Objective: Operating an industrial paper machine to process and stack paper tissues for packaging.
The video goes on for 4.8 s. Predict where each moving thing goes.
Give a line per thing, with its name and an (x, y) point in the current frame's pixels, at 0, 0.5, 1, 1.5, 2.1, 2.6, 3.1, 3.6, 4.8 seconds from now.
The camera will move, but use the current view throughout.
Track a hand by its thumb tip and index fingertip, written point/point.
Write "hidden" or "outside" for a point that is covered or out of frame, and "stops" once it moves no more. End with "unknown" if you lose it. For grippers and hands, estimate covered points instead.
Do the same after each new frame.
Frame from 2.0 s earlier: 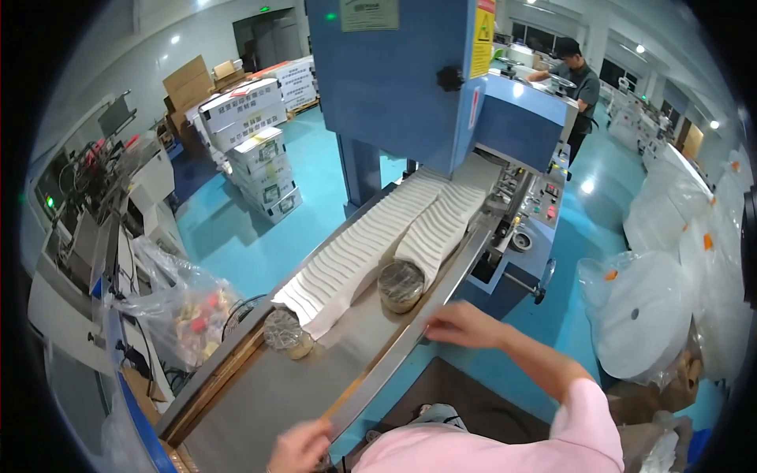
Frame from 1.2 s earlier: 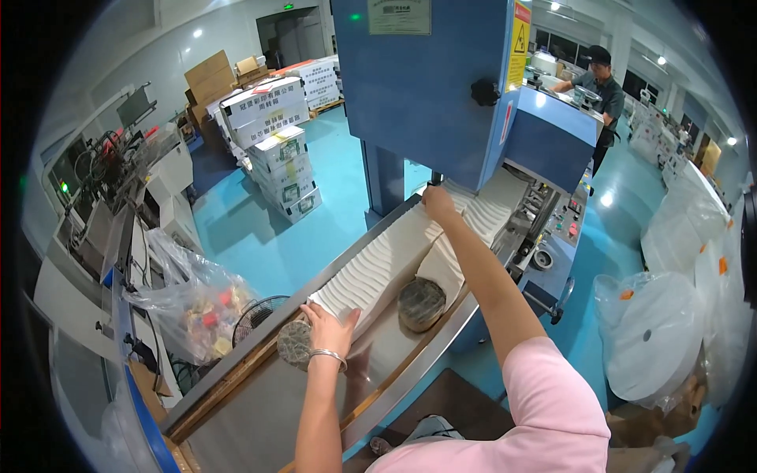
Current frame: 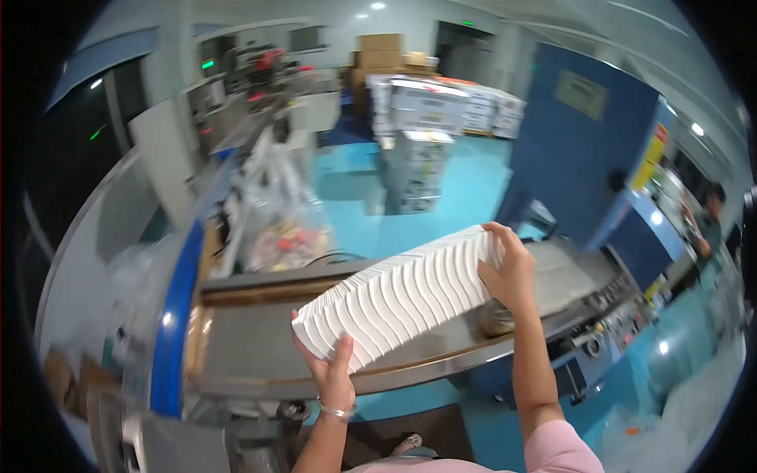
long stack of white folded tissues: (400, 296) outside outside outside outside outside outside outside outside
small bundle of white tissues: hidden hidden hidden (145, 431) (82, 357) (82, 357) (82, 357) (82, 357) hidden
small bundle of white tissues: hidden hidden hidden hidden (184, 421) (150, 364) stops
left hand: (353, 337)/(306, 315) outside outside outside outside outside outside outside outside
right hand: (493, 261)/(494, 226) (203, 455)/(180, 435) (188, 450)/(194, 433) (185, 407)/(188, 406) (184, 413)/(187, 412) (184, 430)/(187, 425) (187, 436)/(189, 432) (182, 437)/(183, 433) (182, 427)/(184, 417)

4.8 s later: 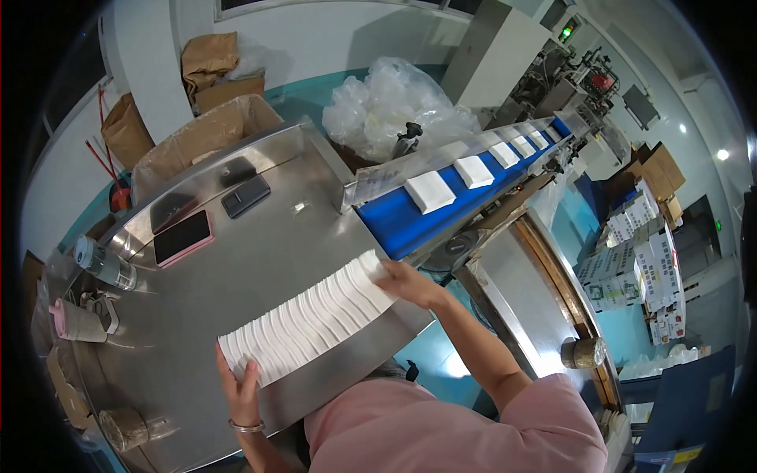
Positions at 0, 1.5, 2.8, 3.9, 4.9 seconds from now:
long stack of white folded tissues: (307, 318) (315, 318) (324, 311) (328, 308) (328, 299)
left hand: (252, 364)/(226, 341) (279, 357)/(247, 330) (311, 352)/(262, 318) (328, 350)/(285, 313) (361, 337)/(346, 283)
right hand: (381, 271)/(379, 259) (371, 287)/(368, 279) (374, 271)/(371, 275) (369, 278)/(364, 276) (359, 289)/(358, 279)

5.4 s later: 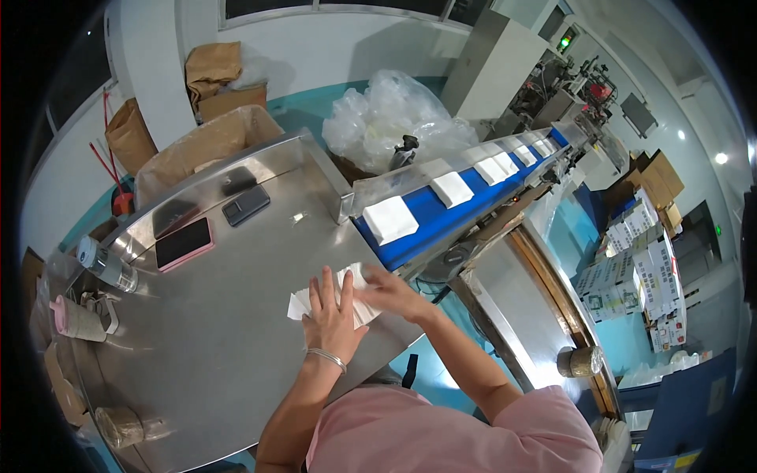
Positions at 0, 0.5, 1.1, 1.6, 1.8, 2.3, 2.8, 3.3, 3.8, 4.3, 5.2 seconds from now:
long stack of white folded tissues: (332, 297) (341, 300) (349, 297) (354, 297) (353, 296) (351, 295) (344, 309) (347, 303) (353, 305) (338, 310) (358, 329)
left hand: (365, 329)/(359, 279) (370, 329)/(363, 280) (371, 331)/(363, 291) (368, 331)/(362, 292) (368, 332)/(362, 292) (380, 326)/(364, 277) (362, 339)/(322, 293) (376, 338)/(358, 290) (374, 334)/(351, 290) (366, 330)/(340, 294) (343, 331)/(330, 300)
right hand: (372, 281)/(370, 276) (386, 259)/(381, 256) (380, 290)/(389, 283) (391, 289)/(396, 290) (390, 291)/(397, 293) (369, 293)/(370, 289) (396, 260)/(389, 261) (363, 298)/(363, 290) (360, 302)/(365, 302) (375, 319)/(367, 287) (375, 329)/(367, 293)

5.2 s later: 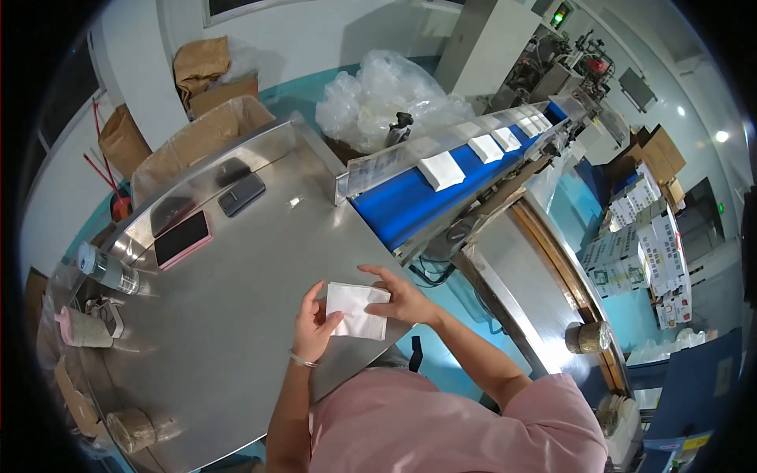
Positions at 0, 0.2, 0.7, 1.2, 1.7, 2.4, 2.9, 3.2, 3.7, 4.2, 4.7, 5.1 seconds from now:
long stack of white folded tissues: (357, 311) (371, 248) (443, 176) (443, 176) hidden hidden hidden hidden hidden hidden hidden hidden
tape-wrapped cylindrical weight: (588, 337) (588, 337) (588, 337) (588, 337) (588, 337) (621, 387) (632, 409) (632, 409) (632, 409) hidden hidden hidden
left hand: (343, 314)/(329, 283) (331, 308)/(321, 285) (343, 313)/(339, 293) (433, 338)/(438, 323) (568, 373)/(579, 360) (603, 393)/(618, 377) (588, 424)/(608, 412) (583, 427)/(607, 410) (558, 409)/(592, 393) (550, 395)/(589, 379) (554, 383)/(586, 373) (554, 383)/(585, 370)
right hand: (376, 310)/(365, 274) (390, 258)/(388, 241) (424, 250)/(422, 238) (566, 358)/(579, 349) (605, 388)/(605, 389) (624, 402)/(624, 409) (603, 432)/(612, 437) outside outside outside outside outside

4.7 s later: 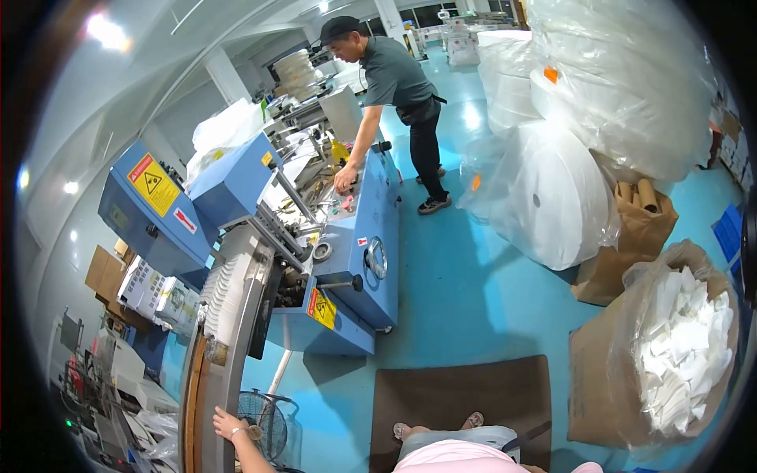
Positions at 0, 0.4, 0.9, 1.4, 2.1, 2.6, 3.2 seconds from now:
left hand: (245, 424)/(217, 409) (246, 423)/(217, 409) (251, 415)/(223, 408) (356, 258)/(346, 248) (352, 212)/(336, 217) stops
right hand: (527, 455)/(532, 452) (533, 451)/(536, 449) (513, 423)/(516, 421) (549, 334)/(553, 331) (532, 271)/(536, 273) (480, 194)/(481, 195) (378, 180)/(374, 182)

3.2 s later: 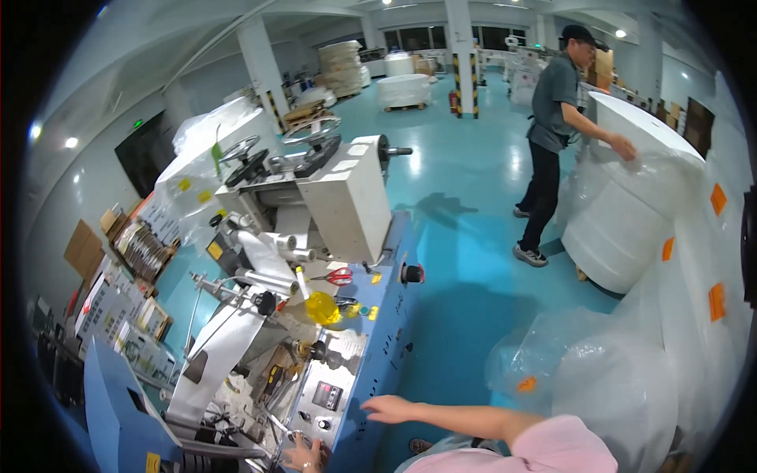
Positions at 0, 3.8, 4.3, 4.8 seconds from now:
small black control knob: (324, 425) (311, 426) (308, 431) (306, 434)
left hand: (321, 443)/(300, 437) outside outside outside
right hand: (372, 420)/(366, 410) (334, 425)/(329, 419) stops

